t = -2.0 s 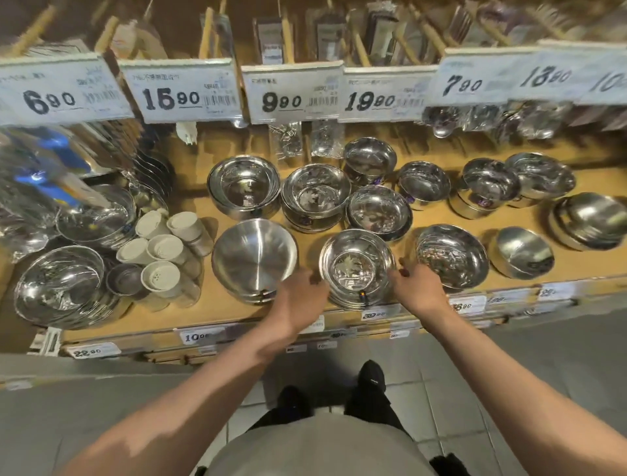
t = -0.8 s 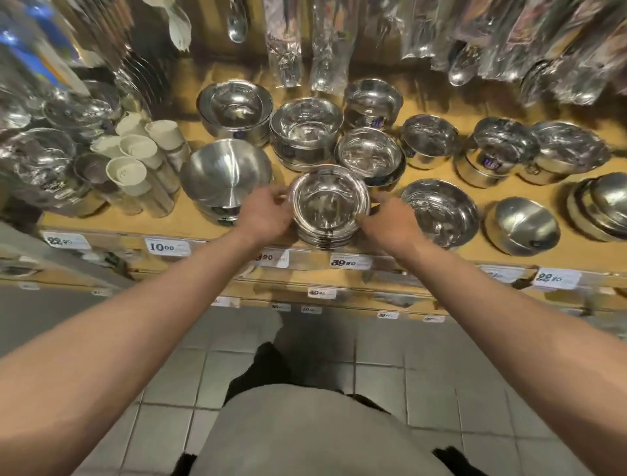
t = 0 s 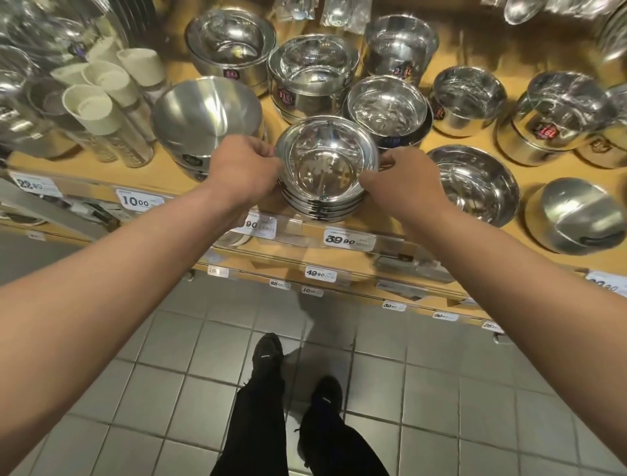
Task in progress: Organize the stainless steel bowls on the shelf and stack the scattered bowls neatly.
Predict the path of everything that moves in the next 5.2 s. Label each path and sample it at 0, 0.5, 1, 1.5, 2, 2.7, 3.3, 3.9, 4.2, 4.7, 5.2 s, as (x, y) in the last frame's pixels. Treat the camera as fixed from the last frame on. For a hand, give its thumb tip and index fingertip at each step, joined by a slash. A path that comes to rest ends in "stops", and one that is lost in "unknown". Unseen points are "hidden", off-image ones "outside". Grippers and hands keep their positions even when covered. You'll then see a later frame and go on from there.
stack of wide-rimmed steel bowls: (326, 167) (327, 163) (326, 167) (324, 167) (324, 164) (318, 162) stops
medium polished straight-sided steel bowl: (472, 187) (472, 187) (472, 187) (472, 187) (472, 187) (472, 187) (472, 187) (469, 187) (493, 180) (566, 175) (554, 154)
left hand: (278, 166)/(282, 168) (273, 157)/(277, 161) (278, 163)/(276, 158) (276, 159)/(284, 166) (276, 163)/(274, 171) (272, 158)/(282, 162) (389, 187)/(402, 184) (426, 189)/(424, 172) (455, 170)/(449, 166) (513, 134)/(503, 145) (494, 158)/(499, 167)
right hand: (362, 174)/(370, 181) (366, 167)/(386, 175) (362, 161)/(377, 154) (360, 168)/(367, 189) (363, 166)/(380, 179) (360, 164)/(360, 165) (538, 214)/(524, 217) (497, 219)/(497, 198) (525, 196)/(531, 195) outside (621, 160)/(590, 160)

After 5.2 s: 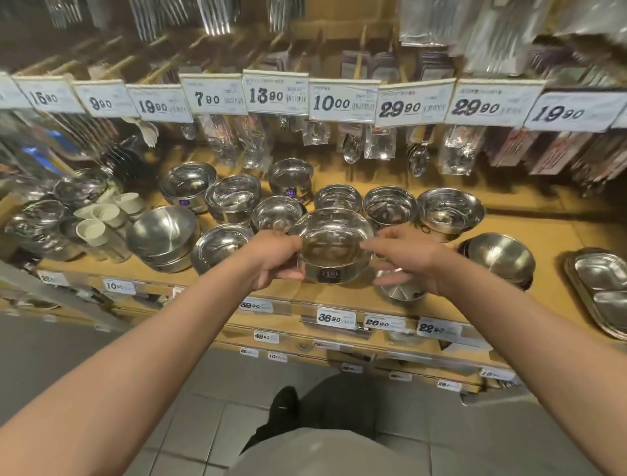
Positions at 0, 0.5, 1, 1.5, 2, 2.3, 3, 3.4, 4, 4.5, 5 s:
medium polished straight-sided steel bowl: (333, 245) (317, 268) stops
small brushed steel bowl: (400, 288) (400, 288) (400, 288) (401, 278) (391, 276) (386, 275) (386, 280) stops
small brushed steel bowl: (501, 257) (501, 257) (501, 257) (501, 257) (501, 257) (501, 257) (501, 257) (511, 253) (555, 234) (543, 215) (424, 232)
small polished steel bowl: (495, 271) (495, 271) (495, 271) (495, 271) (495, 271) (495, 271) (495, 271) (495, 271) (502, 262) (477, 244) (346, 233)
left hand: (300, 250)/(302, 255) (291, 278)/(294, 271) (285, 268)/(289, 262) (338, 264)/(347, 259) (372, 286)/(371, 278) (368, 286)/(370, 281) (409, 251)/(417, 251) (464, 262)/(473, 264) (479, 264)/(474, 266) (446, 254)/(442, 250) (318, 245)/(315, 243)
right hand: (358, 248)/(367, 246) (336, 287)/(338, 274) (324, 283)/(337, 273) (423, 275)/(421, 277) (399, 295)/(409, 283) (396, 294)/(404, 284) (523, 254)/(538, 253) (529, 246)/(536, 249) (575, 243)/(586, 239) (561, 229)/(563, 226) (435, 240)/(436, 240)

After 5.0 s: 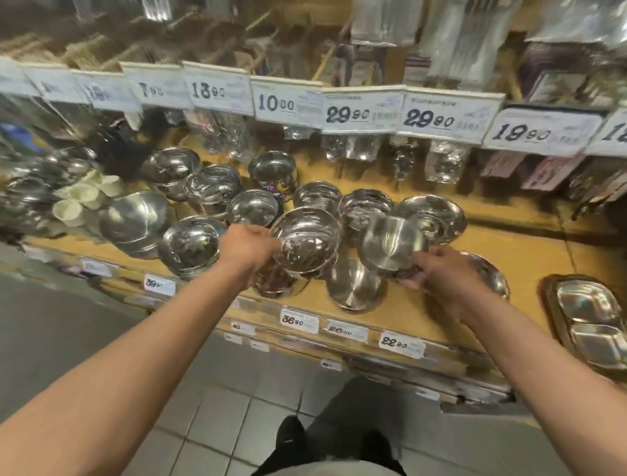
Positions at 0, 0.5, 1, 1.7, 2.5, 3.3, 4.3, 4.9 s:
small brushed steel bowl: (393, 244) (368, 269) (359, 276) (354, 273) (351, 274) (358, 275) (359, 262) (355, 257)
small polished steel bowl: (306, 240) (275, 256) (278, 263) (279, 259) stops
wide-rimmed shallow steel bowl: (487, 275) (487, 275) (487, 275) (487, 275) (487, 275) (487, 275) (487, 275) (470, 283)
left hand: (281, 248)/(277, 247) (255, 255)/(252, 255) (259, 261)/(252, 258) (253, 257)/(251, 252) (286, 257)/(295, 252) (332, 272)/(338, 257) (336, 260)/(340, 244) (332, 251)/(328, 243)
right hand: (403, 255)/(406, 254) (383, 279)/(386, 278) (379, 281)/(377, 284) (374, 282)/(377, 286) (363, 281)/(369, 281) (377, 287)/(381, 284) (379, 272)/(384, 272) (498, 277)/(499, 273)

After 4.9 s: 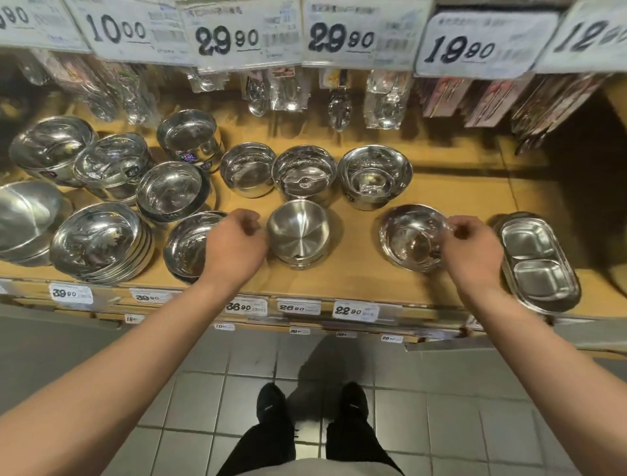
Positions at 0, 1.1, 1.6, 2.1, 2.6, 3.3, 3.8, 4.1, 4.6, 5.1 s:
small polished steel bowl: (194, 242) (194, 242) (194, 242) (194, 242) (194, 242) (194, 242) (194, 242) (194, 242) (194, 242) (220, 226)
wide-rimmed shallow steel bowl: (415, 238) (361, 233) (97, 247) (66, 229) (88, 233) stops
left hand: (262, 226)/(258, 216) (323, 250)/(326, 248) (55, 275)/(56, 273) (40, 235)/(28, 226) (53, 227)/(64, 218) (62, 242)/(64, 227) (52, 229)/(46, 218) (63, 211)/(63, 195) (181, 266)/(181, 287) (201, 241)/(205, 252)
right hand: (442, 228)/(443, 223) (389, 228)/(384, 230) (147, 247)/(147, 234) (108, 241)/(108, 243) (117, 243)/(122, 242) (125, 227)/(114, 237) (129, 224)/(142, 216) (242, 229)/(242, 226) (331, 242)/(334, 242) (302, 234)/(309, 231)

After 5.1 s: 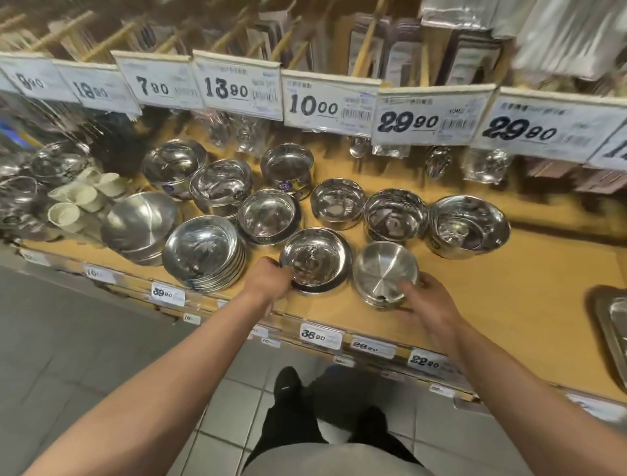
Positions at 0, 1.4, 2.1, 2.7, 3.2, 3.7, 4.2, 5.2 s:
medium polished straight-sided steel bowl: (318, 269) (318, 269) (311, 264) (303, 267) (309, 268) (312, 275) stops
small polished steel bowl: (313, 257) (333, 234) (504, 311) (495, 308) (500, 311) (495, 313) stops
wide-rimmed polished steel bowl: (468, 224) (468, 224) (468, 224) (468, 224) (468, 224) (467, 225) (508, 227) (530, 254)
small polished steel bowl with sticker: (396, 215) (396, 215) (396, 215) (396, 215) (396, 215) (396, 215) (396, 215) (373, 205)
left hand: (292, 267)/(294, 278) (308, 244)/(302, 227) (291, 275)/(276, 279) (287, 288)/(287, 290) (294, 267)/(273, 254) (321, 268)/(329, 268) (337, 251)/(345, 252) (351, 219)/(354, 218)
right hand: (391, 277)/(397, 275) (419, 256)/(414, 251) (517, 327)/(518, 313) (507, 320)/(505, 310) (508, 323)/(510, 315) (483, 229)/(485, 231) (527, 248)/(526, 241) (551, 275)/(550, 274)

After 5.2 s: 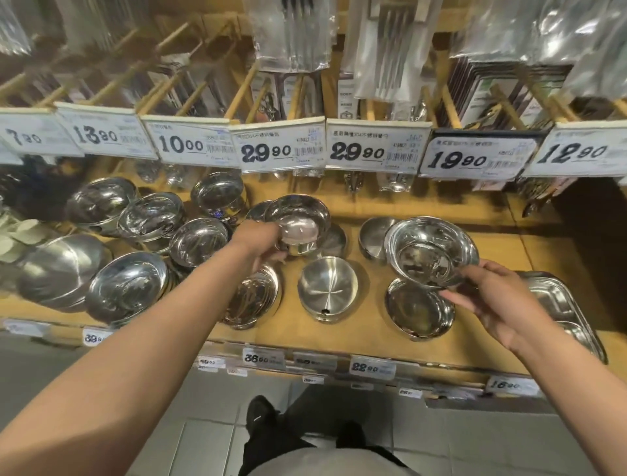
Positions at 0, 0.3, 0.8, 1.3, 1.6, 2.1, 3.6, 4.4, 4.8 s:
wide-rimmed polished steel bowl: (431, 252) (399, 243) (364, 255) (376, 267) (358, 274) (308, 306) (423, 274) (567, 305) (568, 302)
small polished steel bowl with sticker: (297, 223) (244, 255) (235, 291) (240, 290) (241, 290) (242, 292) (251, 265) (428, 295) (427, 298)
left hand: (278, 238)/(281, 237) (225, 266)/(231, 265) (212, 299)/(217, 302) (223, 300)/(218, 306) (212, 285)/(208, 294) (224, 294)/(218, 302) (232, 273)/(225, 269) (405, 292)/(403, 296) (398, 295)/(395, 301)
right hand: (452, 269)/(452, 268) (422, 259)/(421, 258) (388, 267)/(385, 266) (401, 278)/(398, 276) (384, 286)/(381, 281) (334, 325)/(339, 313) (453, 304)/(456, 302) (584, 328)/(590, 325) (585, 323)/(586, 320)

